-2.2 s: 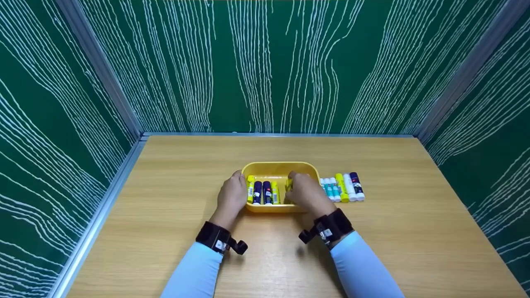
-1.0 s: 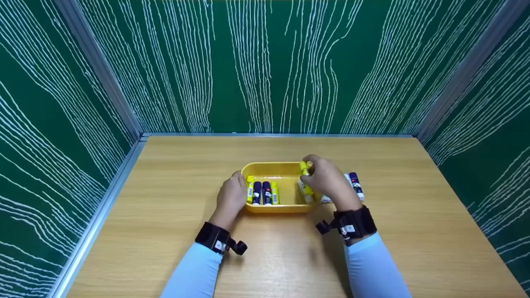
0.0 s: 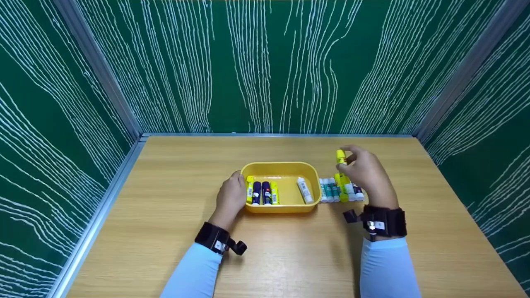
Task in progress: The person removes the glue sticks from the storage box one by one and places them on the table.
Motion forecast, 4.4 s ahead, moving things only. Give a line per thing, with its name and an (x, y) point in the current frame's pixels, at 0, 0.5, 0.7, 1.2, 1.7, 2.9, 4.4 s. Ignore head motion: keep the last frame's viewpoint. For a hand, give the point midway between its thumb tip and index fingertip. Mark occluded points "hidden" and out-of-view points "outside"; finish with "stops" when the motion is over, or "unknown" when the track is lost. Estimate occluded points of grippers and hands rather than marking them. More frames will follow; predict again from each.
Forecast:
large yellow glue stick: (342, 167) (362, 170) (365, 174) (365, 181) (365, 184) stops
right hand: (349, 156) (370, 159) (373, 163) (374, 171) (375, 175) (376, 172) (308, 176)

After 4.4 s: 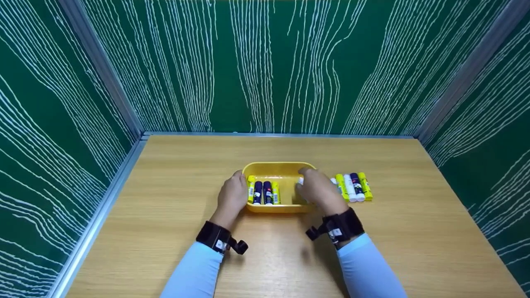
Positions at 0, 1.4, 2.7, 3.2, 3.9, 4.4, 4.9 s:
white glue stick: (301, 182) (292, 188) (352, 166) (368, 170) (373, 180) stops
right hand: (309, 176) (299, 185) (361, 157) (378, 163) (384, 173) stops

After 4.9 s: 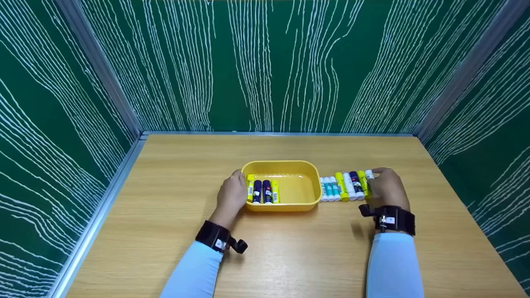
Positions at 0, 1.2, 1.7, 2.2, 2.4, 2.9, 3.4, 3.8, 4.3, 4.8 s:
white glue stick: (371, 180) (393, 186) stops
slim yellow glue stick: (276, 192) (276, 192) (276, 192) (276, 192) (276, 192) (279, 188) (282, 185) (285, 182) (249, 167) (227, 183)
left hand: (254, 171) (253, 171) (252, 168) (273, 166) (284, 169) (287, 186) (291, 189) (293, 184) (260, 161) (237, 170)
right hand: (384, 176) (380, 164) (338, 163) (327, 171) (327, 171) (326, 173) (326, 172) (325, 172) (325, 172) (333, 167)

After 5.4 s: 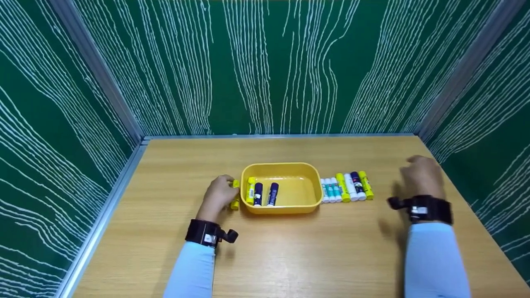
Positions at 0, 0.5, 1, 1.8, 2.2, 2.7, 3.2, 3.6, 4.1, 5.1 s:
left hand: (247, 182) (248, 183) (251, 181) (250, 179) (248, 180) (247, 179) (245, 171) (254, 166) (284, 177) (284, 194)

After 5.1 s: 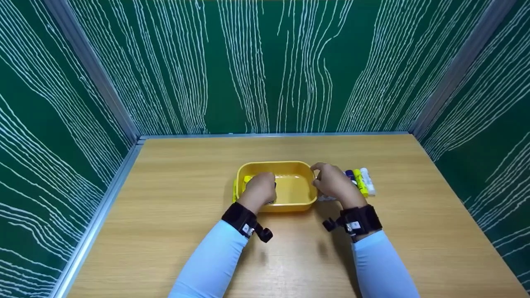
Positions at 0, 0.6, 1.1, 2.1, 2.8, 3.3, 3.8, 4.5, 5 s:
dark blue glue stick: (275, 186) (272, 186) (261, 176) (226, 182) (228, 191) stops
left hand: (280, 192) (282, 183) (274, 166) (239, 170) (242, 181) (239, 176) (237, 169) (273, 173) (270, 188)

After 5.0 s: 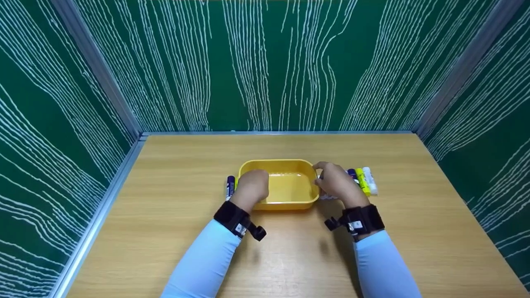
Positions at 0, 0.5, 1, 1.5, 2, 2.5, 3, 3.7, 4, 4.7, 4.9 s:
dark purple glue stick: hidden hidden hidden hidden (257, 170) (232, 165) (221, 175) (222, 186) stops
left hand: (272, 185) (272, 187) (276, 191) (277, 187) (269, 167) (245, 159) (231, 167) (233, 176) (234, 178) (234, 175) (235, 172)

